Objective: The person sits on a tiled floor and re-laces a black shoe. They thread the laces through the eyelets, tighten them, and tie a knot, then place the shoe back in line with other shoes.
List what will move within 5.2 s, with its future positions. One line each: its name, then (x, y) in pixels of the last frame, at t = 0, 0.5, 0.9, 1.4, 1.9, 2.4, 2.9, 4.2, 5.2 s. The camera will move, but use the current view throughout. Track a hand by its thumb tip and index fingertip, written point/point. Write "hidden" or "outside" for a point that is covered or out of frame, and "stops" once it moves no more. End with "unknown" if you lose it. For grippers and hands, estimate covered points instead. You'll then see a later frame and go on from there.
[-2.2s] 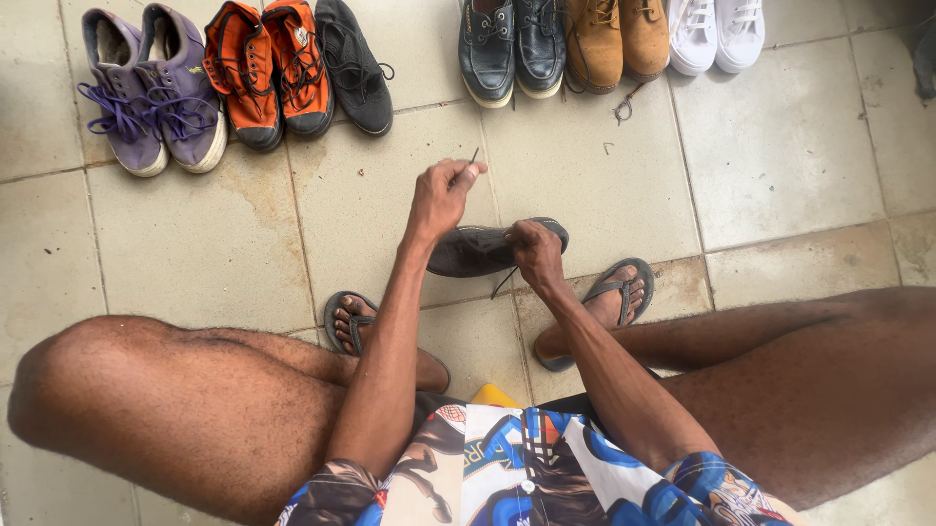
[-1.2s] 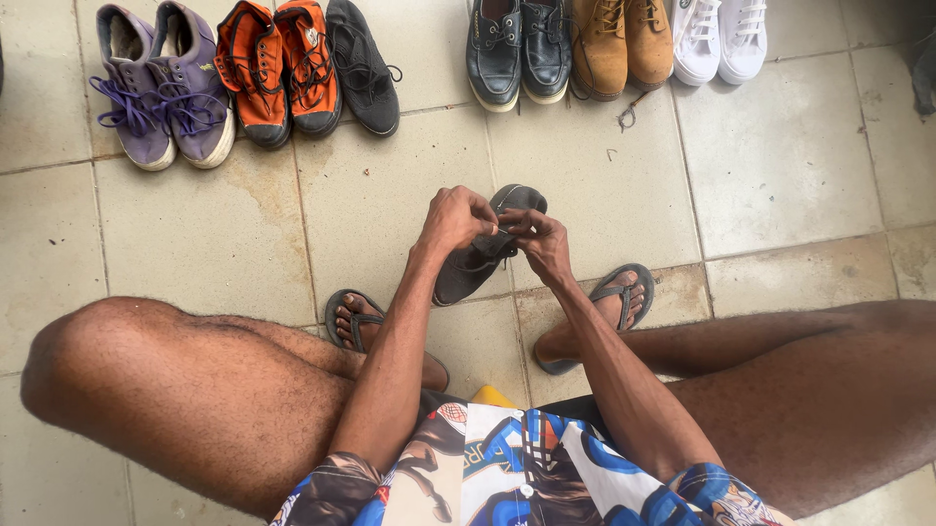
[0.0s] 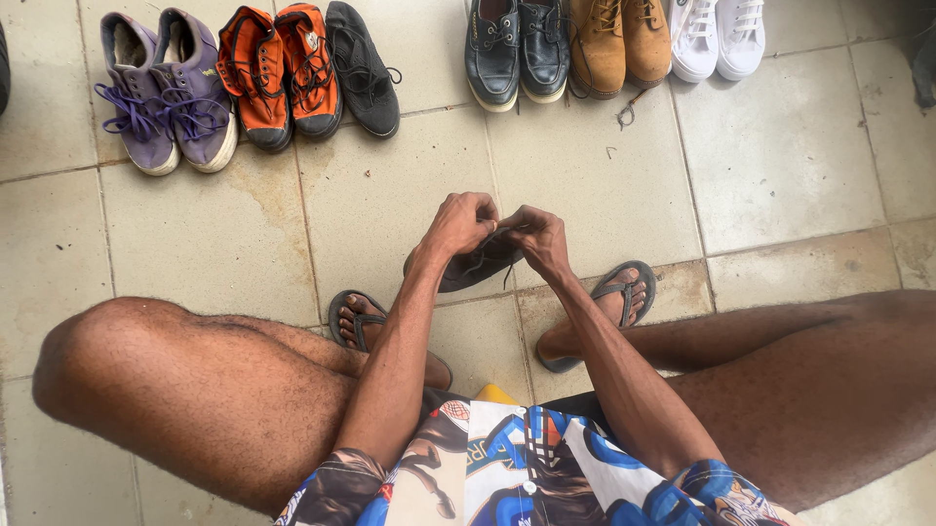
black suede lace-up shoe: (480, 256) (487, 233) (492, 213) (516, 202) (546, 179) (502, 238) (503, 247) (501, 225) (500, 210)
black shoelace: (494, 241) (488, 226) (498, 206) (526, 203) (564, 227) (512, 238) (508, 237) (516, 234) (491, 235)
left hand: (492, 227)/(494, 224) (496, 204)/(495, 191) (508, 207)/(503, 203) (519, 252)/(519, 249) (552, 317)/(545, 311) (494, 263)/(482, 242) (481, 222)/(477, 233) (494, 227)/(497, 225) (489, 215)/(475, 209)
right hand: (506, 233)/(504, 228) (505, 221)/(502, 212) (513, 214)/(510, 204) (541, 205)/(540, 198) (559, 195)/(560, 188) (520, 239)/(516, 236) (533, 246)/(534, 235) (536, 215)/(533, 210) (517, 214)/(517, 209)

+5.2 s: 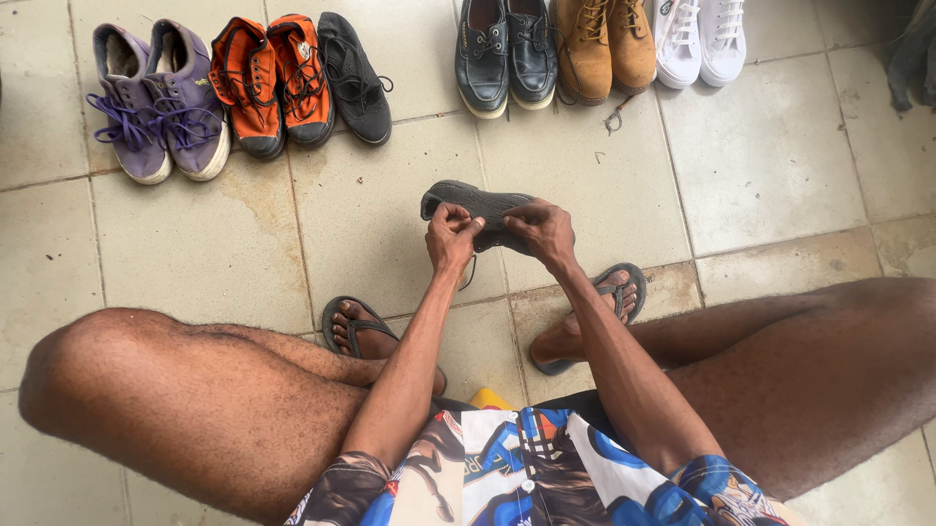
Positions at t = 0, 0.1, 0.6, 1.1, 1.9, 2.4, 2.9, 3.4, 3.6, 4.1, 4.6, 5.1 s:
black suede lace-up shoe: (491, 216) (494, 216) (483, 211) (482, 214) (481, 260) (475, 257) (475, 264) (504, 235) (500, 231) (496, 225) (484, 199) (510, 156)
black shoelace: (483, 241) (482, 242) (486, 230) (488, 233) (486, 262) (482, 263) (479, 265) (489, 236) (492, 231) (504, 233) (469, 225) (492, 165)
left hand: (481, 221)/(467, 216) (483, 222)/(470, 217) (486, 224)/(473, 219) (485, 227)/(476, 220) (479, 261)/(478, 244) (476, 257)/(475, 235) (478, 259)/(476, 245) (448, 236)/(455, 233) (460, 230)/(467, 229) (501, 212)/(494, 210) (469, 212)/(458, 206) (476, 156)/(463, 165)
right hand: (508, 220)/(508, 215) (504, 225)/(504, 219) (508, 228)/(503, 229) (501, 231)/(505, 232) (496, 256)/(493, 253) (489, 260)/(487, 254) (490, 258)/(490, 256) (517, 231)/(523, 233) (516, 230)/(522, 232) (510, 272)/(528, 282) (523, 220)/(534, 208) (567, 146)/(577, 132)

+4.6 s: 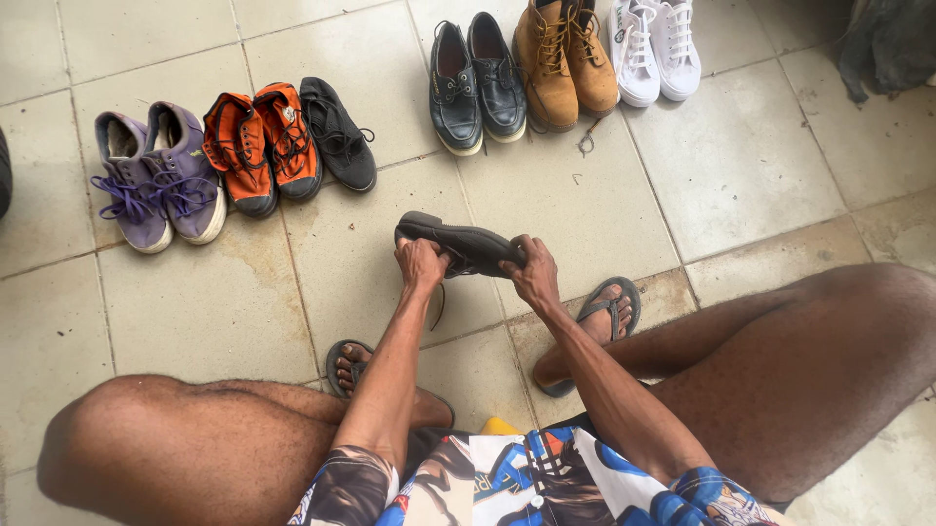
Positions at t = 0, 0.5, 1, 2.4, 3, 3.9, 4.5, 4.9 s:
black suede lace-up shoe: (462, 245) (471, 211) (475, 229) (457, 210) (440, 188) (428, 185) (448, 180) (481, 195)
black shoelace: (450, 272) (456, 221) (467, 237) (457, 227) (445, 221) (435, 238) (434, 257) (455, 244)
left hand: (450, 259)/(439, 254) (440, 214)/(429, 223) (456, 237)/(421, 230) (444, 245)/(434, 231) (415, 236)/(420, 218) (421, 232)/(416, 216) (426, 225)/(422, 206) (454, 231)/(436, 212)
right hand: (502, 262)/(511, 249) (522, 198)/(533, 181) (521, 182)/(528, 171) (484, 243)/(491, 212) (469, 243)/(477, 238) (443, 298)/(455, 307) (430, 322)/(449, 330) (539, 186)/(537, 196)

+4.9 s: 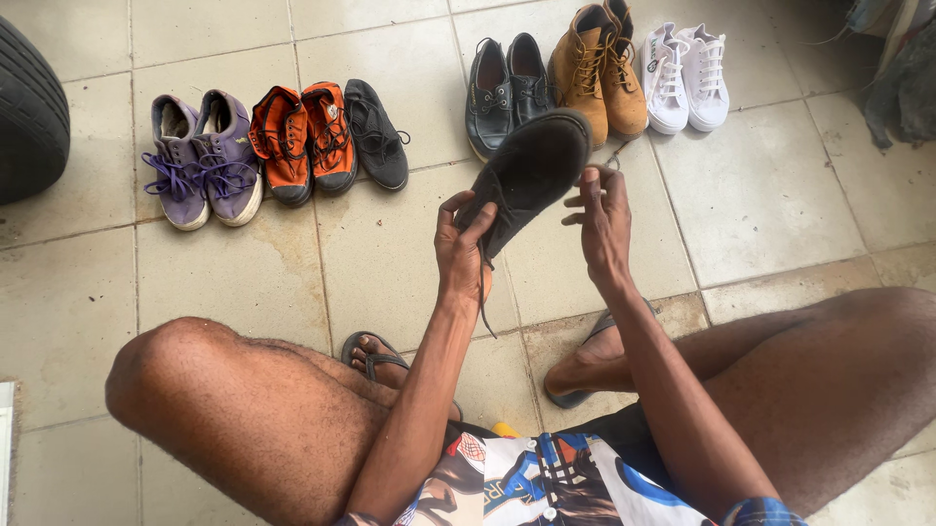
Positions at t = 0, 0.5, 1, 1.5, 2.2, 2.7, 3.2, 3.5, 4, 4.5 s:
black suede lace-up shoe: (519, 183) (528, 195) (538, 191) (539, 193) (518, 198) (525, 189) (495, 209) (475, 177) (494, 173) (493, 167)
black shoelace: (490, 226) (520, 208) (532, 205) (533, 205) (517, 206) (513, 211) (500, 219) (492, 201) (499, 206) (500, 208)
left hand: (492, 212)/(475, 196) (534, 234)/(506, 185) (519, 243)/(517, 202) (531, 243)/(527, 221) (515, 230)/(493, 219) (503, 222)/(468, 187) (505, 235)/(461, 188) (490, 219)/(454, 175) (468, 217)/(449, 179) (471, 217)/(432, 171)
right hand: (578, 175)/(571, 189) (617, 165)/(573, 168) (624, 162)/(578, 168) (619, 159)/(573, 168) (605, 164)/(559, 172) (604, 167)/(569, 174) (578, 159)/(570, 176) (519, 223)/(527, 223) (512, 234)/(532, 219) (523, 230)/(546, 215)

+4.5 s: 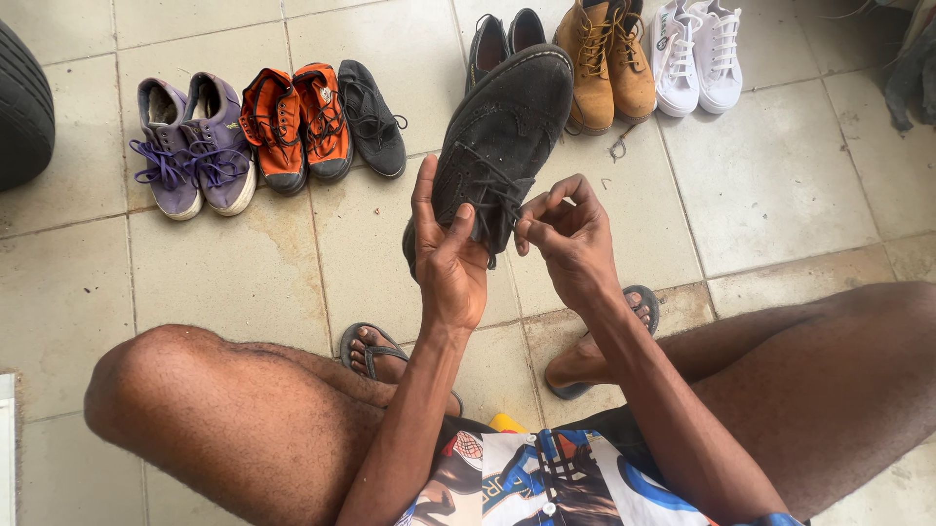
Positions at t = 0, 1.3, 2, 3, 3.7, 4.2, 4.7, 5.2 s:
black suede lace-up shoe: (491, 158) (538, 190) (563, 182) (581, 181) (558, 189) (461, 144) (433, 147) (452, 151)
black shoelace: (499, 202) (546, 214) (547, 207) (545, 218) (535, 231) (481, 193) (477, 211) (469, 225)
left hand: (469, 212)/(427, 163) (520, 243)/(485, 170) (498, 248)/(485, 226) (425, 221)/(533, 211) (470, 221)/(525, 203) (419, 213)/(486, 181) (415, 198)/(451, 162) (428, 189)/(464, 190)
right hand: (523, 225)/(548, 208) (633, 144)/(588, 151) (638, 145)/(610, 144) (663, 177)/(574, 126) (627, 164)/(559, 134) (501, 244)/(513, 232) (500, 288)/(508, 282) (477, 325)/(485, 326)

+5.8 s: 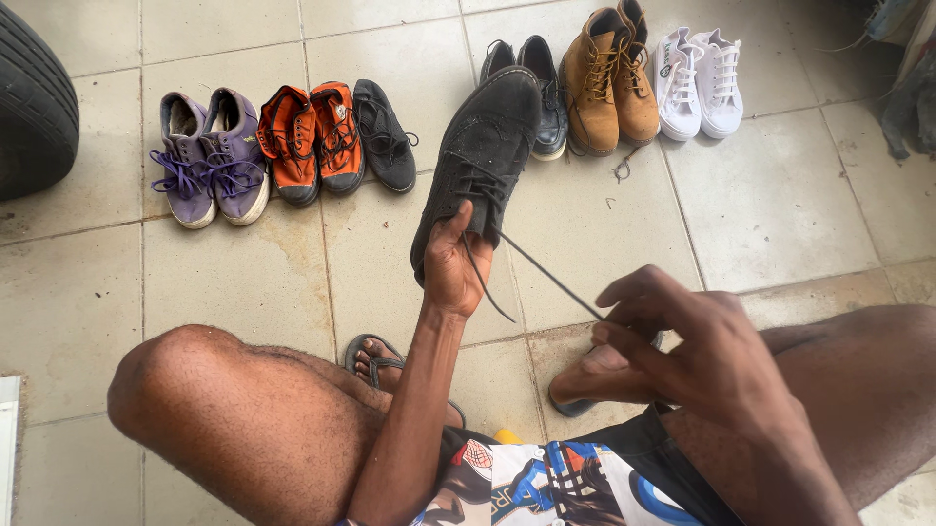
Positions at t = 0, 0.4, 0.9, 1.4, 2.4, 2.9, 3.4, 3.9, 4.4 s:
black suede lace-up shoe: (478, 168) (504, 190) (541, 207) (538, 216) (505, 234) (504, 234) (497, 242) (519, 243) (543, 209)
black shoelace: (519, 251) (573, 228) (615, 203) (616, 229) (563, 274) (557, 276) (544, 280) (553, 282) (518, 221)
left hand: (464, 213)/(470, 184) (515, 243)/(489, 262) (544, 257)/(534, 249) (552, 268)/(538, 276) (549, 260)/(539, 288) (544, 254)/(532, 268) (532, 271)/(534, 260) (541, 281)/(540, 262) (484, 247)/(515, 210)
right hand: (608, 333)/(605, 312) (706, 243)/(695, 221) (742, 118)/(752, 105) (725, 114)/(721, 103) (562, 246)/(543, 242) (547, 249)/(537, 231) (542, 245)/(519, 238) (532, 244)/(523, 231) (499, 302)/(495, 295)

